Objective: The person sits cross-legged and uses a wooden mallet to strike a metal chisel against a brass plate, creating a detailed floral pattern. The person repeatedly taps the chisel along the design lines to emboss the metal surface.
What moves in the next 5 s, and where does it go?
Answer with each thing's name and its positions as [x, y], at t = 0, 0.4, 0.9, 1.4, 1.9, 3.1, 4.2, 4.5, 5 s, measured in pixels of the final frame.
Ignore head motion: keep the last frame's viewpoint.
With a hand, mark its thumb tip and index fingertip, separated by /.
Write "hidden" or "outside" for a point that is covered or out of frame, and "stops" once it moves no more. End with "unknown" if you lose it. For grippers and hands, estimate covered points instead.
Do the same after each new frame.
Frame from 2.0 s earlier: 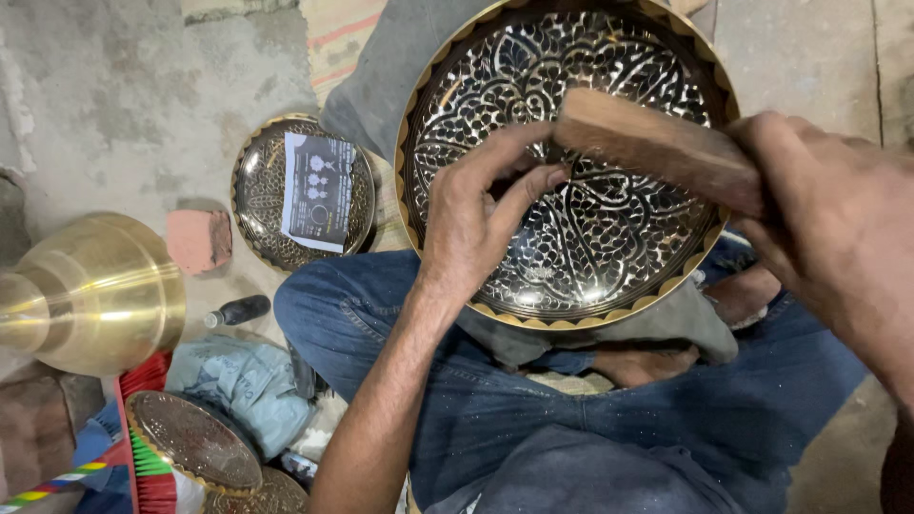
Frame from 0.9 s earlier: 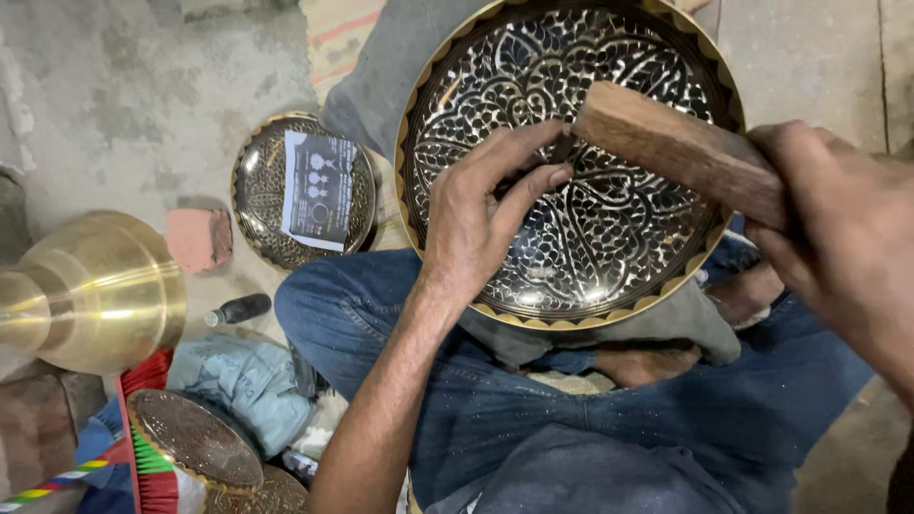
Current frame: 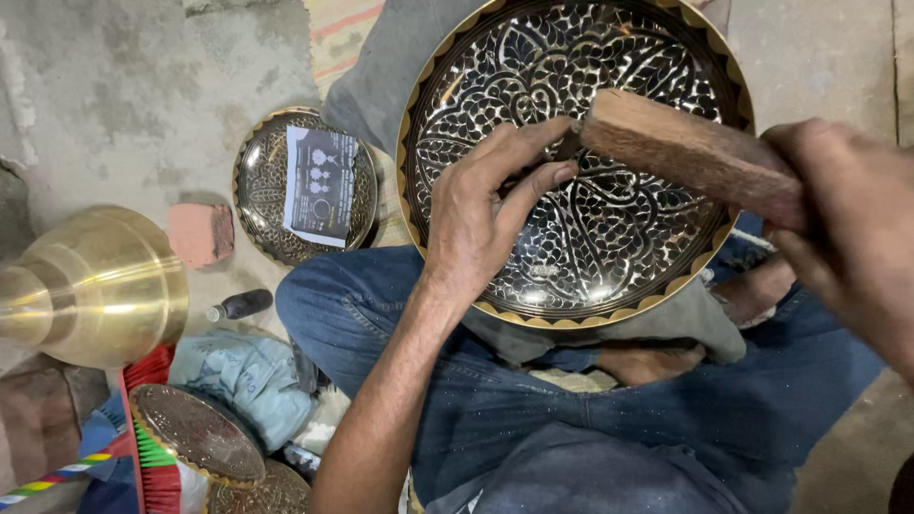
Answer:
wooden block mallet: [703, 160] [716, 132] [708, 159] [663, 124] [649, 98] [651, 63] [657, 71] [645, 123] [648, 117]
small metal chisel: [567, 144] [568, 144] [570, 142] [513, 157] [533, 149] [532, 151] [534, 157] [533, 166] [533, 166]
left hand: [567, 172]/[566, 124] [565, 174]/[566, 126] [567, 173]/[566, 126] [536, 173]/[517, 147] [543, 171]/[524, 137] [537, 174]/[520, 138] [540, 184]/[524, 147] [537, 184]/[525, 143] [531, 186]/[519, 147]
right hand: [776, 238]/[775, 164] [781, 213]/[772, 156] [773, 227]/[776, 148] [734, 199]/[731, 101] [727, 125]/[716, 54] [724, 113]/[712, 44] [722, 143]/[706, 65] [733, 159]/[734, 90] [730, 166]/[728, 93]

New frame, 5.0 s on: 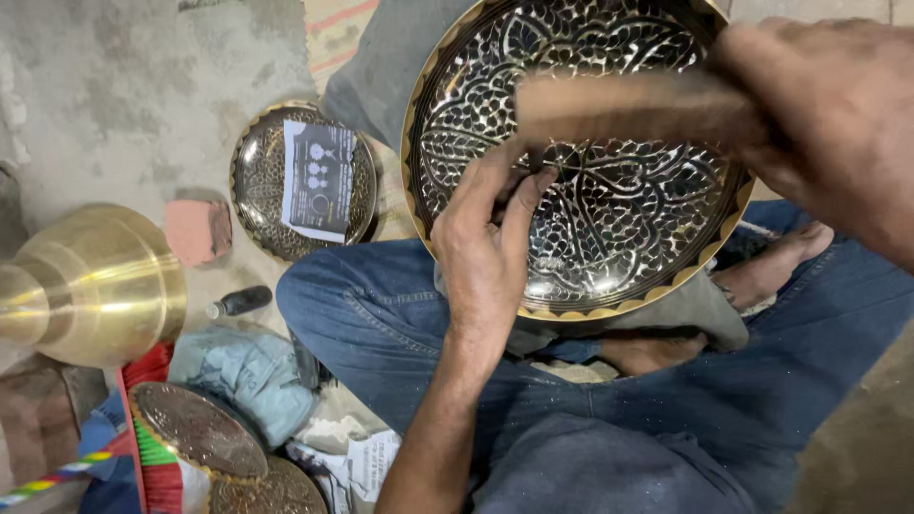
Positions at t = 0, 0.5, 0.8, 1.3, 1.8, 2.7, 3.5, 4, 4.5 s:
large engraved black brass plate: [580, 146] [576, 148] [629, 106] [605, 143] [609, 124] [600, 133] stops
wooden block mallet: [650, 107] [731, 35] [856, 8] [774, 36] [720, 11] [621, 75] [620, 55] [637, 30] [649, 39]
small metal chisel: [534, 157] [533, 164] [574, 112] [537, 169] [535, 151] stops
left hand: [532, 178]/[520, 138] [542, 190]/[523, 155] [588, 138]/[564, 97] [553, 187]/[533, 154] [554, 171]/[525, 138] [549, 173]/[525, 143] stops
right hand: [733, 155]/[730, 81] [727, 110]/[752, 27] [776, 97]/[770, 43] [757, 121]/[792, 43] [764, 80]/outside [705, 77]/[691, 31] [706, 84]/[695, 27] [722, 119]/[714, 38] [726, 115]/[714, 31]

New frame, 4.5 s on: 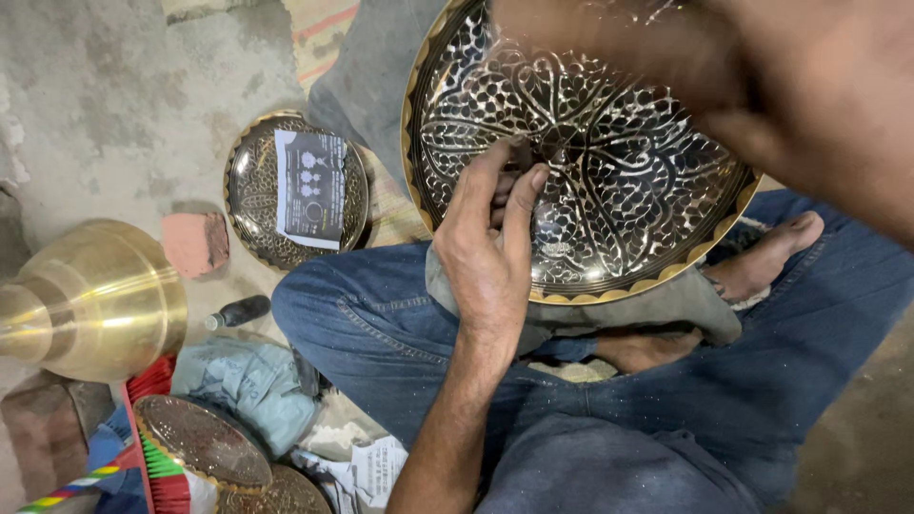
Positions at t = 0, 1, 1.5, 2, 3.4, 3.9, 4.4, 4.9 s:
large engraved black brass plate: [581, 131] [581, 131] [581, 131] [581, 131] [588, 129] [571, 127] [564, 133] [549, 136]
wooden block mallet: [628, 36] [631, 107] [653, 95] [637, 135] [759, 219] [769, 162] [791, 113] [765, 101]
small metal chisel: [521, 154] [528, 159] [533, 158] [533, 170] [402, 280] [384, 238] [419, 245] [399, 237]
left hand: [535, 178]/[511, 141] [532, 181]/[516, 141] [538, 185]/[516, 142] [534, 190]/[517, 147] [411, 274]/[385, 251] [386, 226]/[385, 206] [443, 230]/[434, 233] [423, 216]/[420, 199]
right hand: [709, 108]/[692, 25] [711, 152]/[710, 76] [728, 170]/[730, 96] [729, 194]/[718, 118] [705, 266]/[761, 236] [698, 213]/[731, 183] [716, 179]/[760, 152] [708, 174]/[759, 129]

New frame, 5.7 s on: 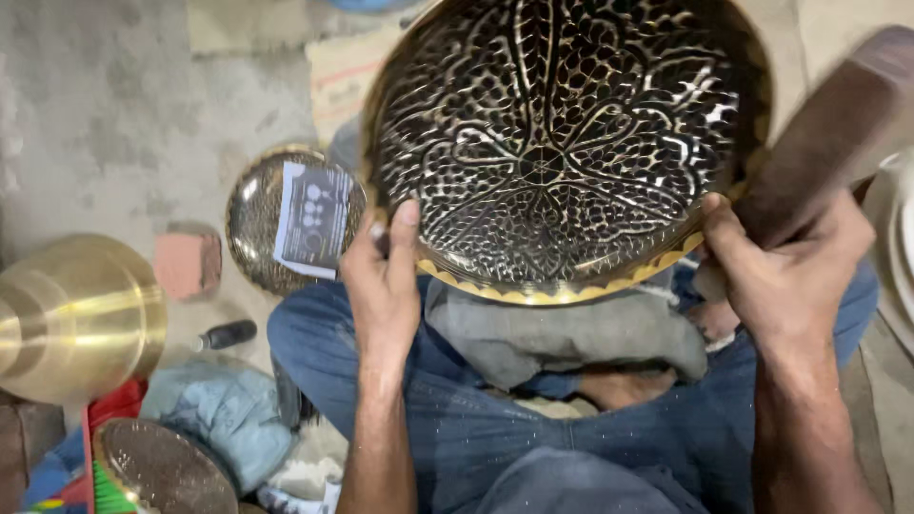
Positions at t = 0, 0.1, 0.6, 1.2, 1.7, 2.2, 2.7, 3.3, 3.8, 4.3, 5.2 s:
large engraved black brass plate: [564, 128] [553, 160] [549, 173] [540, 175] stops
wooden block mallet: [817, 150] [759, 163] [732, 198] [694, 214] [727, 199] [682, 215] [674, 213] [668, 224] [687, 214] [671, 244] [691, 254]
small metal chisel: [380, 236] [394, 238] [439, 247] [576, 222] [582, 230] [573, 227] [572, 229] [571, 231] [576, 231] [574, 243] [581, 244]
left hand: [407, 213]/[408, 227] [421, 215]/[422, 229] [448, 251]/[447, 220] [582, 252]/[575, 209] [586, 261]/[579, 215] [578, 256]/[569, 214] [574, 254]/[565, 214] [576, 253]/[567, 213] [577, 258]/[572, 217] [576, 271]/[580, 225] [576, 274]/[582, 230]
right hand: [715, 203]/[747, 193] [694, 215]/[712, 199] [680, 231]/[702, 215] [656, 261]/[688, 226] [716, 265]/[759, 194] [720, 266]/[717, 200] [729, 260]/[729, 205] [734, 279]/[725, 221] [718, 268]/[724, 214] [703, 307]/[708, 230] [729, 308]/[734, 269]

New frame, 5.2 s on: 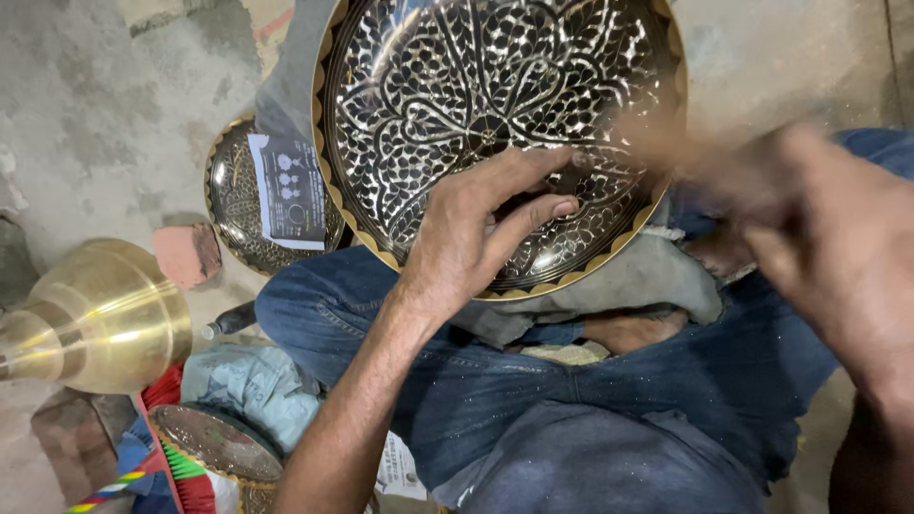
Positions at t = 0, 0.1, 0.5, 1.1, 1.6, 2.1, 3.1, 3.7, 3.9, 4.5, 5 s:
wooden block mallet: [707, 164] [751, 154] [690, 178] [689, 182] [715, 152] [630, 133] [638, 127] [637, 85] [754, 28] [639, 134] [648, 129]
small metal chisel: [570, 176] [572, 178] [571, 180] [574, 181] [493, 158] [517, 178] [515, 178] [517, 172] [515, 173] [518, 181] [523, 179]
left hand: [567, 211]/[570, 159] [567, 209]/[572, 157] [570, 210]/[577, 155] [567, 212]/[574, 154] [522, 192]/[509, 150] [530, 197]/[511, 160] [530, 199]/[509, 160] [529, 198]/[507, 157] [531, 198]/[507, 160] [529, 200]/[507, 159] [528, 205]/[509, 162]
right hand: [754, 221]/[759, 175] [747, 220]/[767, 174] [740, 241]/[759, 188] [740, 245]/[761, 205] [745, 218]/[780, 163] [719, 184]/[694, 86] [739, 144]/[728, 96] [725, 130]/[709, 55] [702, 52]/outside [719, 167]/[716, 103] [714, 202]/[723, 130]

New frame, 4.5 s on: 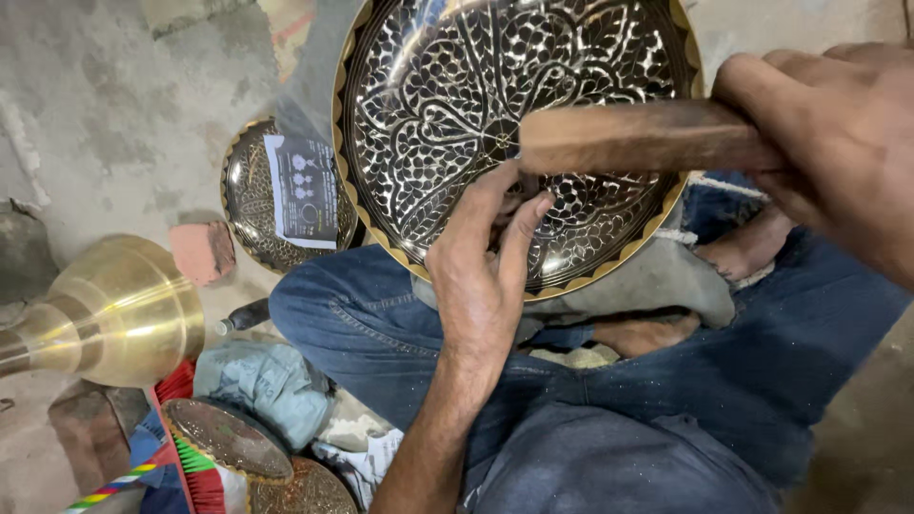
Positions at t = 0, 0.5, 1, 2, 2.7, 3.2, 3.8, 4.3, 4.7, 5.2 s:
wooden block mallet: [650, 138] [658, 134] [660, 173] [666, 132] [663, 147] [676, 134] [663, 169] [682, 145] [666, 173] [696, 160]
small metal chisel: [528, 184] [533, 182] [516, 187] [535, 165] [536, 175] [537, 170] [532, 176] [538, 169] [539, 174] [548, 174]
left hand: [539, 203]/[518, 162] [537, 207]/[520, 165] [529, 204]/[515, 161] [546, 198]/[531, 153] [545, 199]/[534, 155] [545, 199]/[532, 155] [539, 197]/[528, 153] [543, 199]/[530, 152] [542, 198]/[533, 150] [549, 203]/[541, 153]
right hand: [730, 173]/[727, 109] [725, 207]/[734, 136] [744, 221]/[751, 160] [727, 197]/[747, 107] [753, 211]/[746, 146] [746, 171]/[748, 125] [722, 232]/[743, 162] [729, 220]/[753, 147] [734, 236]/[744, 182] [732, 241]/[761, 177]

